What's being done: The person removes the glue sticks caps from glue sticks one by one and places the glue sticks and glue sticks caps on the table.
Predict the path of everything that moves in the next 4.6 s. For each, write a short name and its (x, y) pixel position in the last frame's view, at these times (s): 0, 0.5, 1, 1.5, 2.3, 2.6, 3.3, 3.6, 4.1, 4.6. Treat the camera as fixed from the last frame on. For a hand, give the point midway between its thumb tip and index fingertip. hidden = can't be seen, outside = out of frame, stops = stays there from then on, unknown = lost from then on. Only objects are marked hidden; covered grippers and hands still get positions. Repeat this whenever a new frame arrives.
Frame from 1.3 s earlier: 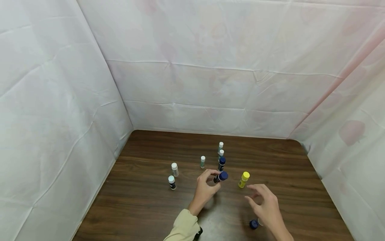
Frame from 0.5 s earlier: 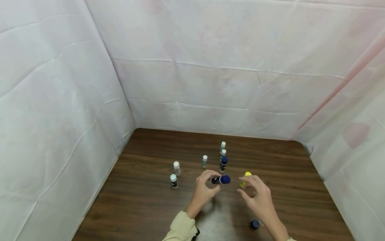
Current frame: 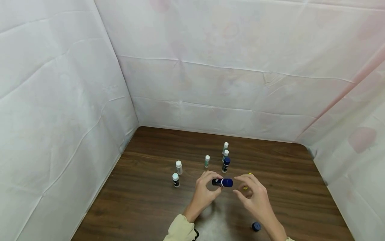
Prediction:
dark blue glue stick: (217, 182) (216, 184) (216, 185) (216, 187) (212, 188) (211, 187) (205, 189) (200, 190) (193, 191) (185, 190)
dark blue glue stick cap: (228, 183) (228, 185) (228, 186) (227, 188) (230, 185) (231, 186) (235, 187) (237, 187) (243, 191) (247, 193)
left hand: (222, 184) (221, 185) (220, 187) (220, 188) (214, 189) (213, 189) (205, 191) (200, 192) (193, 193) (184, 192)
right hand: (234, 188) (226, 189) (225, 190) (224, 192) (228, 189) (229, 189) (233, 190) (236, 191) (241, 195) (244, 196)

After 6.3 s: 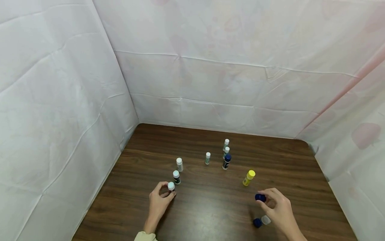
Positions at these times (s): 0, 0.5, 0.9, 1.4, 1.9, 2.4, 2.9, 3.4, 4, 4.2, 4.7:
dark blue glue stick cap: (260, 197) (262, 199) (264, 201) (265, 205) (265, 206) (264, 207) (263, 207) (261, 209) stops
left hand: (171, 191) (171, 192) (171, 188) (181, 177) (199, 176) (211, 176) (219, 176) (229, 177) (236, 179) (239, 179) (244, 181)
right hand: (259, 201) (260, 202) (262, 203) (264, 208) (264, 208) (263, 209) (261, 209) (260, 210) stops

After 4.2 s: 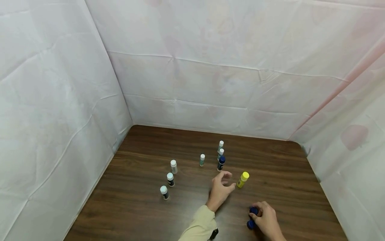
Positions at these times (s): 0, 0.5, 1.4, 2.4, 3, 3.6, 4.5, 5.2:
yellow glue stick: (242, 182) (242, 182) (242, 181) (236, 182) (232, 186) (228, 189) (220, 192) (221, 192)
yellow glue stick cap: (245, 176) (245, 176) (244, 176) (240, 177) (240, 182) (239, 187) (232, 190) (233, 191)
left hand: (233, 181) (238, 182) (243, 183) (237, 183) (234, 188) (232, 191) (223, 194) (224, 195)
right hand: (252, 213) (252, 213) (252, 211) (256, 207) (256, 203) (256, 200) (251, 196) (245, 195)

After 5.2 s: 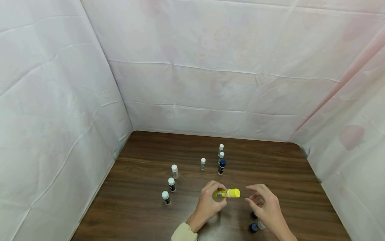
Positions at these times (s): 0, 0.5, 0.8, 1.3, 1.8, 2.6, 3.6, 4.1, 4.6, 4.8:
right hand: (246, 197) (240, 199) (237, 199) (235, 200) (235, 201) (233, 202) stops

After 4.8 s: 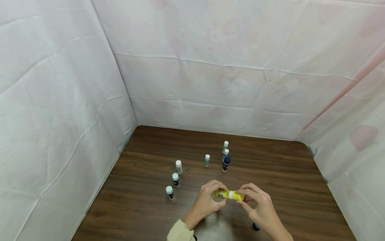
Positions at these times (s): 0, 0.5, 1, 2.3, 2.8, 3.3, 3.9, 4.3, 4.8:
yellow glue stick: (222, 194) (220, 193) (218, 193) (205, 197) (198, 201) (186, 203) (173, 205) (168, 205) (167, 206)
yellow glue stick cap: (239, 196) (240, 194) (243, 194) (253, 196) (257, 195) (258, 195) (261, 195) (264, 196) (267, 199)
left hand: (227, 197) (224, 196) (221, 195) (206, 200) (197, 203) (185, 206) (171, 208) (165, 208) (164, 209)
right hand: (236, 201) (238, 199) (242, 198) (252, 201) (255, 200) (256, 199) (260, 198) (262, 199) (267, 203)

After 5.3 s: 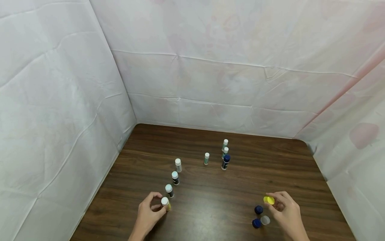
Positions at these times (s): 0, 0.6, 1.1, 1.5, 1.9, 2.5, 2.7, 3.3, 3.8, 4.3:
yellow glue stick cap: (269, 200) (270, 203) (271, 207) (272, 210) (272, 212) stops
left hand: (163, 205) (170, 191) (184, 179) (192, 173) (198, 167) (203, 161) (204, 160) stops
right hand: (268, 203) (269, 205) (269, 208) (270, 211) (271, 215) (275, 217) (275, 212) (269, 200) (266, 195) (260, 191)

